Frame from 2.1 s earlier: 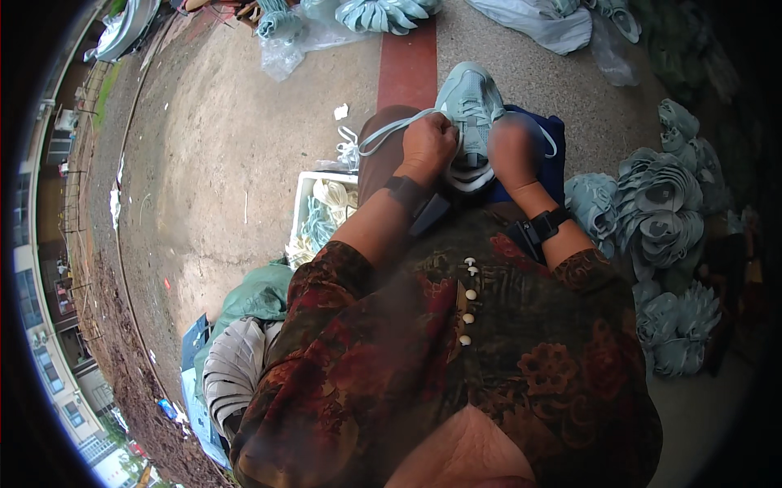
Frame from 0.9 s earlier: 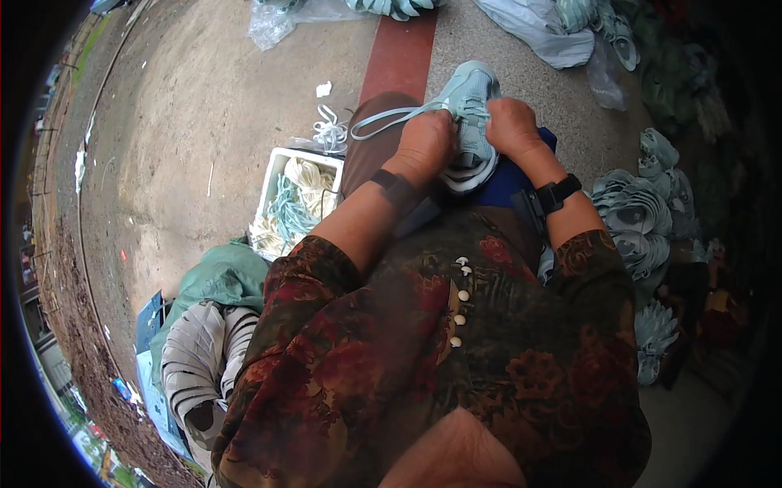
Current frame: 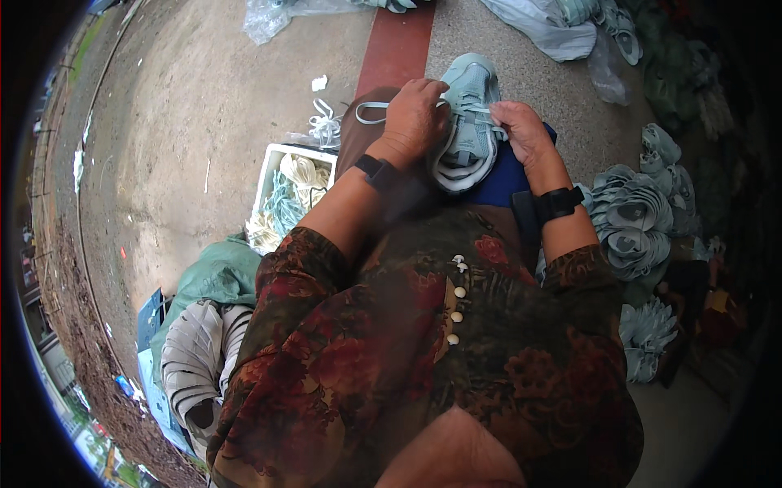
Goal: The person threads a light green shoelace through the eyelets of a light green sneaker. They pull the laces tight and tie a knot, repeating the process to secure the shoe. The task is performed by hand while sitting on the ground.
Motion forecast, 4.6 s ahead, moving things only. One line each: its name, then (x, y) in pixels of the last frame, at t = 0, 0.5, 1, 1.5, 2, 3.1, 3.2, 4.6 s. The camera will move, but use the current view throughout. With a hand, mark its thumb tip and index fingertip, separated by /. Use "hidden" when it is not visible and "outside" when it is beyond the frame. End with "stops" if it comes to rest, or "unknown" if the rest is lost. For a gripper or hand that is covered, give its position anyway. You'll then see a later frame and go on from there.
light green shoelace: (472, 110) (476, 110) (475, 112) (468, 112) (457, 116) (453, 113) (453, 113) (467, 111)
left hand: (446, 107)/(446, 90) (465, 109)/(450, 107) (457, 115)/(445, 111) (443, 98)/(443, 104) (418, 108)/(414, 110) (418, 114)/(417, 113) (419, 115)/(417, 114) (439, 127)/(434, 114)
right hand: (490, 107)/(488, 111) (483, 126)/(492, 120) (482, 131)/(492, 123) (479, 133)/(487, 114) (483, 127)/(491, 120) (486, 116)/(489, 112) (486, 116)/(488, 113) (479, 141)/(484, 129)

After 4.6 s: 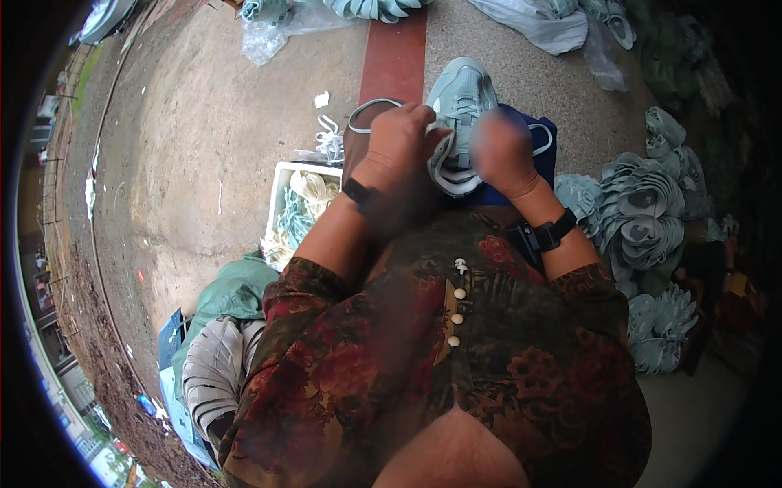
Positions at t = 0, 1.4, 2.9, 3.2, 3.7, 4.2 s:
light green shoelace: (462, 115) (461, 112) (484, 148) (483, 138) (458, 129) (463, 125)
left hand: (437, 133)/(430, 120) (431, 131)/(431, 124) (468, 137)/(466, 137) (439, 137)/(437, 137) (311, 166)/(313, 162) (423, 114)/(414, 119)
right hand: (477, 142)/(481, 130) (444, 137)/(446, 135) (504, 155)/(505, 167) (552, 142)/(552, 154) (546, 158)/(548, 148) (484, 137)/(487, 130)

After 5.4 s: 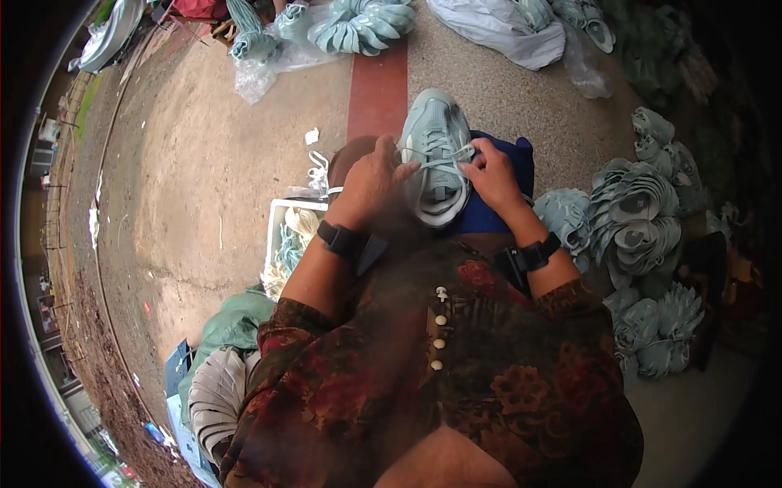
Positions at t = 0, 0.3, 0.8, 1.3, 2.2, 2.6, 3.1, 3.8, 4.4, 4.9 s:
light green sneaker upper: (436, 155) (436, 155) (435, 154) (435, 154) (435, 154) (435, 154) (435, 154) (435, 154) (436, 142) (432, 134)
light green shoelace: (439, 159) (437, 157) (434, 158) (434, 162) (434, 164) (436, 160) (436, 159) (438, 158) (438, 148) (454, 147)
left hand: (412, 164)/(391, 140) (397, 172)/(382, 148) (394, 177)/(385, 161) (166, 174)/(135, 173) (363, 197)/(366, 198) (302, 209)/(303, 206) (307, 229)/(301, 231) (412, 171)/(407, 175) (423, 182)/(415, 189) (449, 172)/(444, 174)
right hand: (463, 163)/(470, 149) (471, 160)/(473, 154) (453, 160)/(458, 156) (473, 195)/(477, 183) (498, 187)/(502, 189) (560, 190)/(562, 191) (583, 196)/(586, 198) (469, 157)/(480, 165) (454, 173)/(464, 171) (462, 159)/(464, 165)

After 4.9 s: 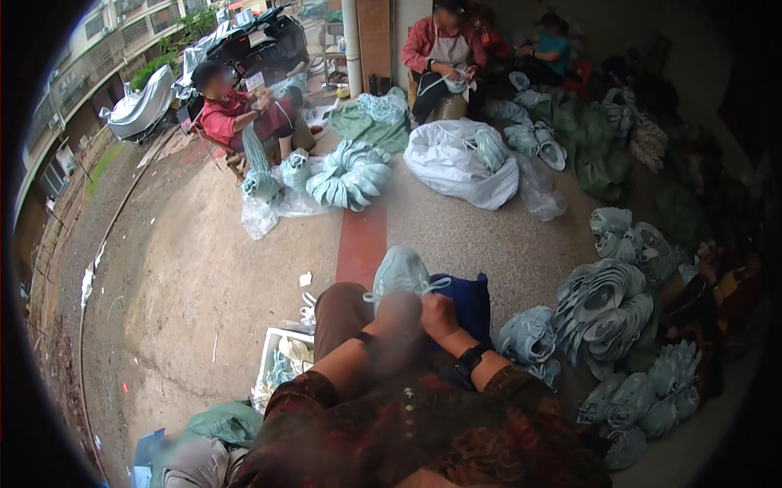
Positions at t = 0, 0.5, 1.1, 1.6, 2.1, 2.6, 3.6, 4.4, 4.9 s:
light green sneaker upper: (401, 278) (405, 285) (400, 290) (402, 288) (400, 285) (406, 294) (412, 286) (501, 270) (438, 277)
light green shoelace: (418, 287) (416, 290) (400, 284) (405, 283) (401, 283) (414, 297) (441, 265) (527, 251) (470, 267)
light green sneaker upper: hidden hidden hidden hidden hidden hidden hidden (400, 292) (324, 249)
left hand: (415, 307)/(411, 309) (407, 319)/(405, 319) (388, 296)/(387, 296) (392, 294)/(386, 292) (392, 306)/(387, 308) (393, 308)/(382, 295) (393, 322)/(394, 316) (404, 331)/(405, 327) (328, 278)/(321, 270)
right hand: (424, 296)/(427, 301) (429, 299)/(434, 304) (407, 305)/(405, 301) (409, 307)/(400, 299) (405, 305)/(399, 301) (464, 300)/(465, 301) (429, 330)/(432, 319) (496, 321)/(509, 302) (438, 330)/(443, 317)

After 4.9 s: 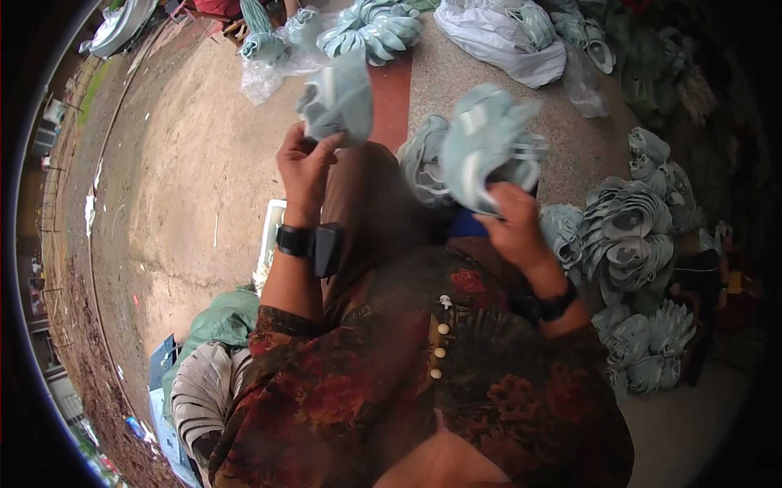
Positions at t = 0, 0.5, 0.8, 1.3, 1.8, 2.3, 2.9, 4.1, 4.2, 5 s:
light green sneaker upper: (337, 100) (451, 159) (441, 163) (446, 149) (439, 150) (440, 147) (438, 142) (437, 157) stops
left hand: (342, 137)/(332, 127) (431, 209)/(437, 195) (428, 218)/(426, 218) (452, 223)/(456, 215) (449, 195)/(449, 180) (437, 177)/(433, 144) (451, 191)/(449, 153) (327, 249)/(325, 240) (329, 250)/(327, 241) (318, 250)/(315, 238)
right hand: (479, 216)/(489, 200) (512, 185)/(512, 188) (669, 452)/(527, 452) (556, 360)/(501, 353) (454, 191)/(466, 173) (453, 193)/(458, 179) (449, 188)/(452, 173) (478, 173)/(490, 154) (478, 173)/(489, 154) (497, 163)/(504, 147)

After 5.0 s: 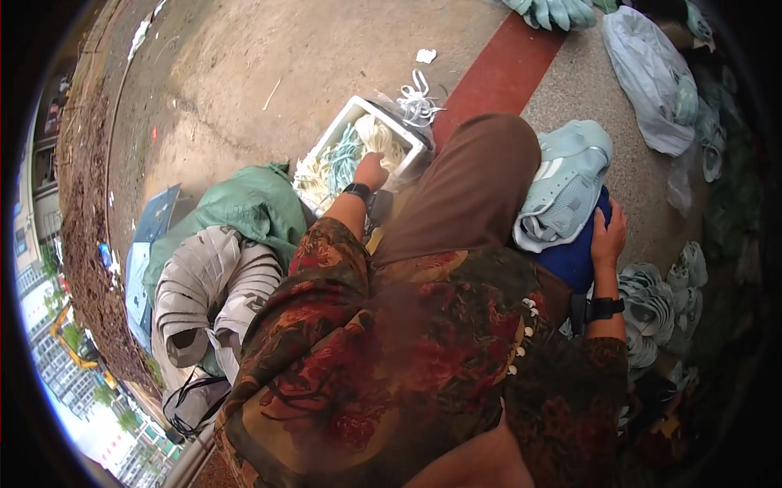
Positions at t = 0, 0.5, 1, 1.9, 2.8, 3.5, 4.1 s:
light green shoelace: hidden (347, 147) (344, 152) (552, 271) (557, 227) (563, 166) (565, 162)
left hand: (379, 169)/(381, 154) (350, 164)/(347, 158) (341, 165)/(337, 166) (559, 266)/(570, 267) (563, 239)/(565, 229) (557, 165)/(554, 159) (559, 152)/(558, 147)
right hand: (599, 211)/(612, 201) (602, 212)/(613, 201) (588, 213)/(604, 203) (558, 252)/(569, 218) (565, 234)/(566, 233) (569, 173)/(581, 173) (571, 171)/(582, 172)

